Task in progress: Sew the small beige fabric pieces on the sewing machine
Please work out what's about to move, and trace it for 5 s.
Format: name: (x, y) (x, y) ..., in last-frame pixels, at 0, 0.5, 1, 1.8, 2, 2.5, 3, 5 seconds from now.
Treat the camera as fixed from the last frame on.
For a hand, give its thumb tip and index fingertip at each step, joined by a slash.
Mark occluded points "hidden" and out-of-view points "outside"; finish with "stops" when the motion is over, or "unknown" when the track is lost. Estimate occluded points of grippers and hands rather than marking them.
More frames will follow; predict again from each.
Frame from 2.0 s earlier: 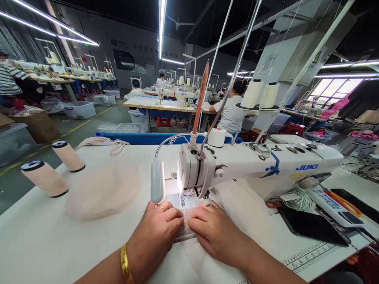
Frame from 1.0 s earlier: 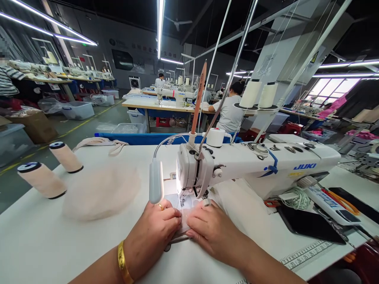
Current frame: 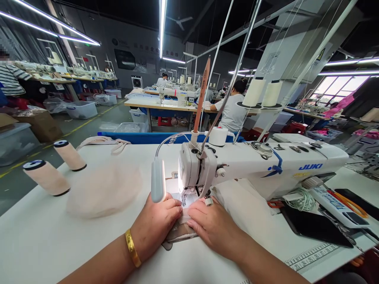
sheer beige fabric piece: (185, 214) (182, 206) (185, 214) (185, 213) (184, 210) (183, 202) (174, 202) hidden
left hand: (180, 208)/(181, 218) (179, 208)/(177, 204) (179, 225)/(178, 233) (177, 220)/(178, 238) (176, 217)/(179, 232) (177, 206)/(177, 218) (165, 208)/(170, 216) unknown
right hand: (189, 219)/(195, 225) (193, 217)/(193, 221) (195, 222)/(191, 231) (200, 220)/(194, 226) (199, 217)/(191, 221) (194, 208)/(185, 205) (200, 228)/(190, 226) (198, 264)/(200, 235)

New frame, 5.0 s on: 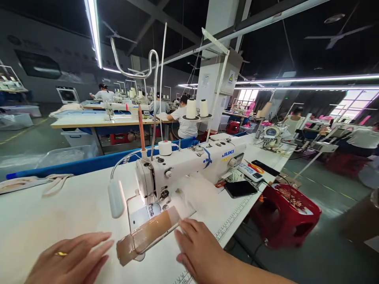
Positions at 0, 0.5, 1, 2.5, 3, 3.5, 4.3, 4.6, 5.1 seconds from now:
sheer beige fabric piece: (145, 267) (145, 279) (147, 249) (158, 254) (159, 248) (158, 248) (159, 251) stops
right hand: (173, 263)/(171, 236) (165, 279)/(155, 267) (161, 235)/(166, 247) (159, 241)/(153, 229) (164, 240)/(158, 226) (169, 255)/(164, 240) (155, 229)/(158, 231) (156, 228)/(160, 232) (157, 229)/(159, 235)

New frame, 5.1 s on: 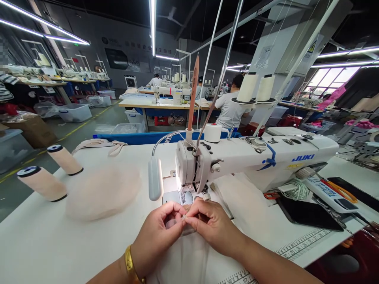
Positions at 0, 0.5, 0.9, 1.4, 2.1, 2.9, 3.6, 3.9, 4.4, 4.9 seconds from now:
sheer beige fabric piece: (187, 245) (188, 245) (189, 243) (189, 238) (189, 231) (187, 218) (187, 217) (188, 228) (188, 223) (185, 209)
left hand: (191, 218)/(185, 220) (189, 218)/(177, 231) (181, 212)/(182, 221) (180, 213)/(182, 224) (182, 214)/(187, 214) (176, 215)/(180, 218) (189, 215)/(185, 228) (184, 231)/(191, 243) (180, 216)/(188, 223) (177, 206)/(185, 213)
right hand: (188, 218)/(189, 225) (188, 219)/(192, 223) (190, 209)/(191, 215) (194, 210)/(187, 219) (195, 204)/(186, 205) (196, 213)/(193, 221) (194, 212)/(202, 225) (190, 251)/(208, 242) (188, 238)/(197, 229) (193, 208)/(188, 213)

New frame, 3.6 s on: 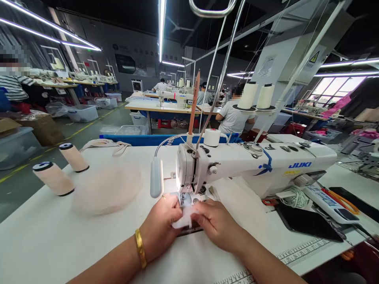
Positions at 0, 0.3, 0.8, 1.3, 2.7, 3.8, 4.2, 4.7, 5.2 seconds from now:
sheer beige fabric piece: (185, 217) (185, 228) (185, 224) (183, 209) (185, 215) (179, 207) (184, 219) (187, 219) (187, 215)
left hand: (187, 215)/(182, 228) (181, 230)/(187, 242) (178, 216)/(186, 223) (176, 207)/(183, 214) (175, 215)/(182, 226) (176, 214)/(172, 216) (175, 216)/(173, 232) (178, 220)/(184, 229) (176, 214)/(185, 225)
right hand: (192, 212)/(198, 225) (186, 250)/(204, 243) (185, 238)/(194, 230) (192, 209)/(187, 214) (189, 223)/(192, 226) (189, 218)/(180, 212) (197, 222)/(195, 229) (199, 220)/(192, 223) (201, 215)/(190, 216)

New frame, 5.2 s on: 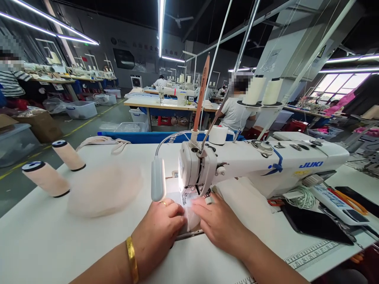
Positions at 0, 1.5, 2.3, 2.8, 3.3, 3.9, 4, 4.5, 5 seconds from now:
sheer beige fabric piece: (190, 216) (185, 204) (173, 212) (171, 233) (177, 234) (189, 235) stops
left hand: (179, 216)/(187, 227) (176, 209)/(181, 221) (168, 229)/(172, 227) (159, 213)/(163, 220) (170, 212)/(168, 224) (175, 217)/(190, 210) (175, 218)/(191, 212) (174, 216)/(190, 213) (179, 214)/(188, 218)
right hand: (205, 216)/(193, 217) (203, 216)/(195, 221) (192, 225)/(175, 222) (190, 258)/(178, 264) (186, 243)/(193, 244) (193, 220)/(193, 227) (192, 219)/(192, 227) (191, 217)/(193, 229) (192, 221)/(188, 220)

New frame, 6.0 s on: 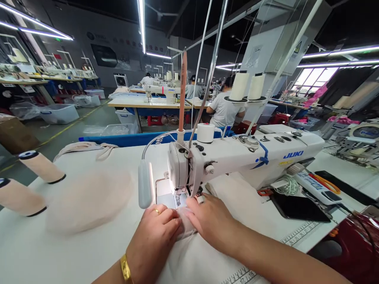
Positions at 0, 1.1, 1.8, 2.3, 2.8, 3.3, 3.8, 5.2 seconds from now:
sheer beige fabric piece: (187, 235) (186, 234) (181, 225) (183, 205) (182, 219) (181, 216) stops
left hand: (178, 219)/(180, 233) (177, 218)/(182, 220) (166, 226)/(180, 223) (174, 209)/(178, 214) (170, 222)/(182, 229) (172, 215)/(181, 221) (172, 211)/(180, 217) (178, 226)/(177, 238)
right hand: (189, 212)/(190, 215) (192, 213)/(185, 218) (182, 247)/(187, 226) (190, 202)/(189, 213) (185, 244)/(192, 233) (186, 228)/(194, 228) (187, 220)/(193, 223) (192, 222)/(191, 229)

